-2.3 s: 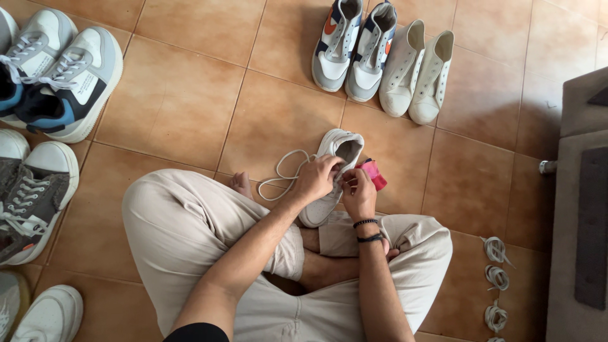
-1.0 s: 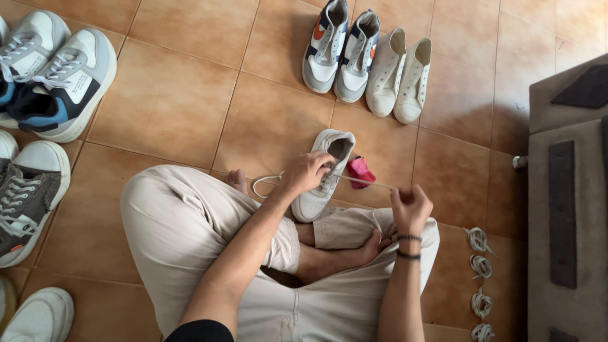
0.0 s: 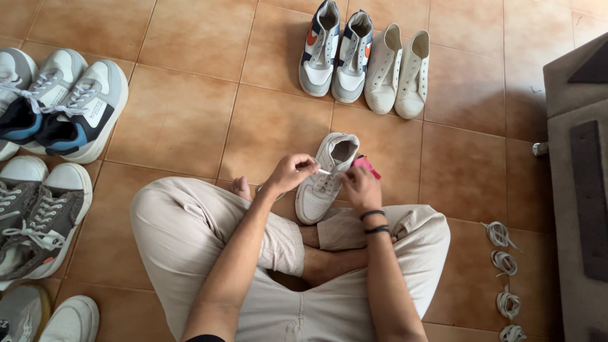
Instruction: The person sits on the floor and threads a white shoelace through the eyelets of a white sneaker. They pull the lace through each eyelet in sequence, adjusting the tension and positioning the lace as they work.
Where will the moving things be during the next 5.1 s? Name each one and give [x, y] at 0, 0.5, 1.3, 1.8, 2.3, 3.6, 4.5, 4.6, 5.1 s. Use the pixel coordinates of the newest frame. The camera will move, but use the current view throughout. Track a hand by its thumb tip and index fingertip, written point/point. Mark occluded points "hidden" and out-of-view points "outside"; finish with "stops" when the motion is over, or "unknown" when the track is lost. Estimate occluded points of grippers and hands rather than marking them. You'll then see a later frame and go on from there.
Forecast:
white shoelace: [328, 177] [329, 175] [325, 177] [324, 177] [323, 174] [319, 172] [325, 171] [326, 174] [368, 213]
left hand: [318, 167]/[315, 170] [315, 161]/[315, 164] [319, 168]/[317, 168] [320, 171]/[321, 168] [315, 164]/[318, 159] [314, 164]/[309, 162] [308, 174]/[306, 173] [312, 180]/[314, 180] [369, 217]/[370, 212]
right hand: [344, 177]/[348, 176] [351, 176]/[351, 176] [336, 180]/[339, 182] [335, 180]/[344, 182] [337, 175]/[345, 177] [331, 166]/[336, 167] [349, 173]/[351, 174] [354, 176]/[355, 178] [398, 204]/[393, 207]

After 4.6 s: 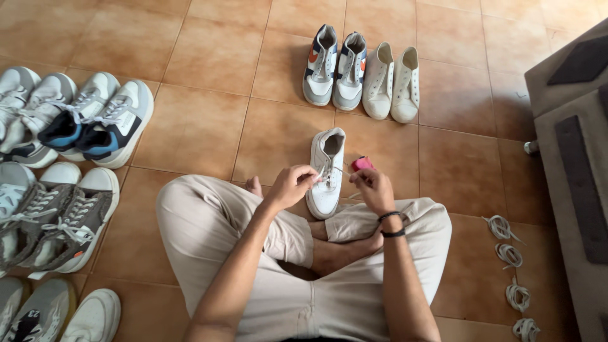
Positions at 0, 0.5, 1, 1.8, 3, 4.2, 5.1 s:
white low-top sneaker: [326, 174] [326, 174] [326, 174] [326, 174] [326, 174] [316, 166] [314, 168]
white shoelace: [329, 174] [360, 181] [412, 176] [399, 161] [402, 135] [314, 161] [311, 154]
left hand: [316, 177]/[318, 179] [358, 173]/[359, 172] [400, 185]/[404, 179] [397, 160]/[395, 153] [399, 130]/[373, 116] [306, 155]/[313, 142] [304, 154]/[310, 148]
right hand: [354, 176]/[355, 179] [386, 176]/[383, 181] [413, 176]/[413, 176] [407, 161]/[409, 161] [411, 133]/[413, 138] [331, 161]/[331, 158] [323, 156]/[319, 148]

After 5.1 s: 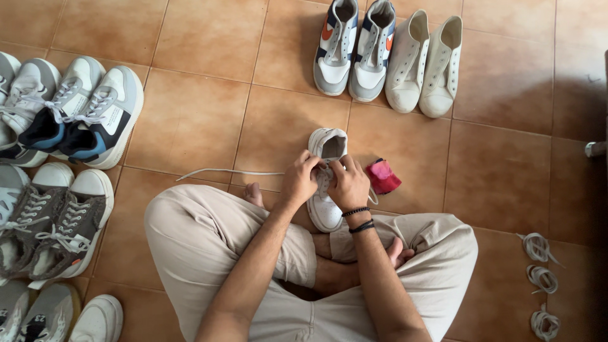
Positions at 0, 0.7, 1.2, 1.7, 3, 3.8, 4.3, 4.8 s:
white shoelace: [323, 172] [324, 176] [325, 178] [308, 179] [313, 178] [325, 184] [327, 180] [334, 181]
left hand: [315, 170]/[321, 164] [322, 173]/[317, 168] [322, 173]/[319, 170] [233, 162]/[229, 159] [269, 151]/[267, 140] [321, 176]/[316, 174] [323, 169]/[315, 168] [327, 176]/[318, 172]
right hand: [337, 174]/[332, 167] [331, 169]/[329, 165] [329, 171]/[329, 165] [336, 175]/[334, 170] [345, 182]/[337, 160] [335, 181]/[338, 176] [363, 157]/[358, 153] [360, 183]/[356, 180]

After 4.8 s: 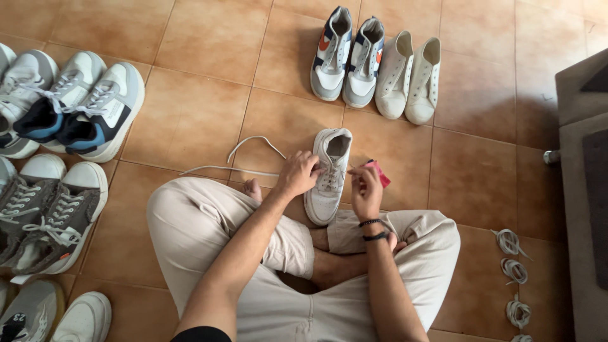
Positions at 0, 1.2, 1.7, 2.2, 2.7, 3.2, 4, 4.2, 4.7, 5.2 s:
white shoelace: [330, 175] [305, 174] [327, 181] [336, 177] [336, 181] stops
left hand: [323, 170]/[314, 166] [315, 159]/[316, 152] [329, 160]/[329, 157] [335, 168]/[336, 164] [330, 174]/[339, 167] [336, 169]/[342, 166] stops
right hand: [355, 176]/[351, 174] [307, 189]/[306, 187] [344, 175]/[342, 169] [346, 177]/[344, 163] [349, 174]/[347, 167] [356, 175]/[355, 170] [352, 177]/[350, 169] stops

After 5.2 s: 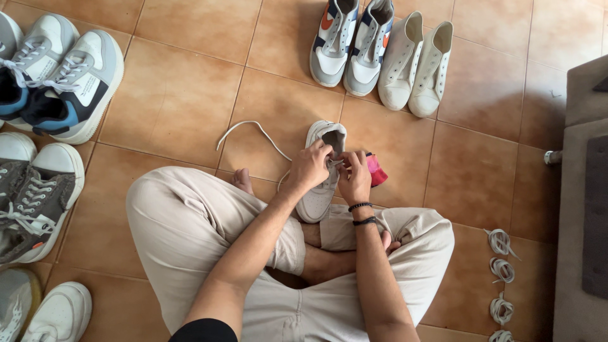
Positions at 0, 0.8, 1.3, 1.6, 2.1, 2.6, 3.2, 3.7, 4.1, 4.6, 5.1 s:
left hand: [327, 158]/[329, 155] [329, 157]/[329, 155] [329, 160]/[331, 157] [328, 158]/[329, 151] [328, 159]/[329, 156] [329, 160]/[331, 158] [315, 160]/[313, 157] [324, 161]/[320, 160] [324, 161]/[319, 160] [317, 160]/[315, 153] [310, 158]/[312, 153]
right hand: [340, 166]/[340, 156] [339, 166]/[340, 156] [340, 165]/[341, 155] [340, 165]/[341, 162] [332, 166]/[340, 164] [391, 184]/[398, 186] [330, 162]/[339, 165] [365, 173]/[366, 167] [346, 170]/[351, 173] [334, 164]/[341, 165] [342, 164]/[345, 166]

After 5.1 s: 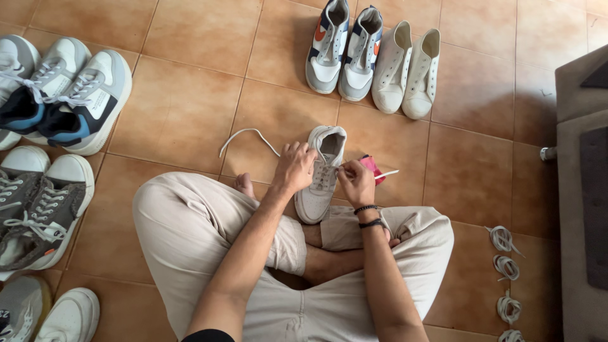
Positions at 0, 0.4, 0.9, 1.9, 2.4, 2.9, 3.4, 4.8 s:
white low-top sneaker: [319, 175] [319, 176] [317, 174] [329, 201] [329, 201] [327, 196] [329, 186] [350, 233]
white shoelace: [324, 172] [324, 172] [320, 170] [335, 198] [345, 198] [327, 178] [330, 174] [349, 190]
left hand: [310, 164]/[312, 159] [324, 165]/[316, 159] [315, 162]/[311, 163] [334, 199]/[332, 202] [324, 199]/[326, 200] [263, 163]/[261, 157] [329, 164]/[321, 158] [336, 187]/[332, 186]
right hand: [341, 168]/[344, 170] [332, 167]/[341, 167] [331, 166]/[338, 166] [360, 194]/[360, 194] [406, 206]/[401, 208] [342, 175]/[348, 171] [342, 171]/[344, 170] [377, 188]/[375, 190]

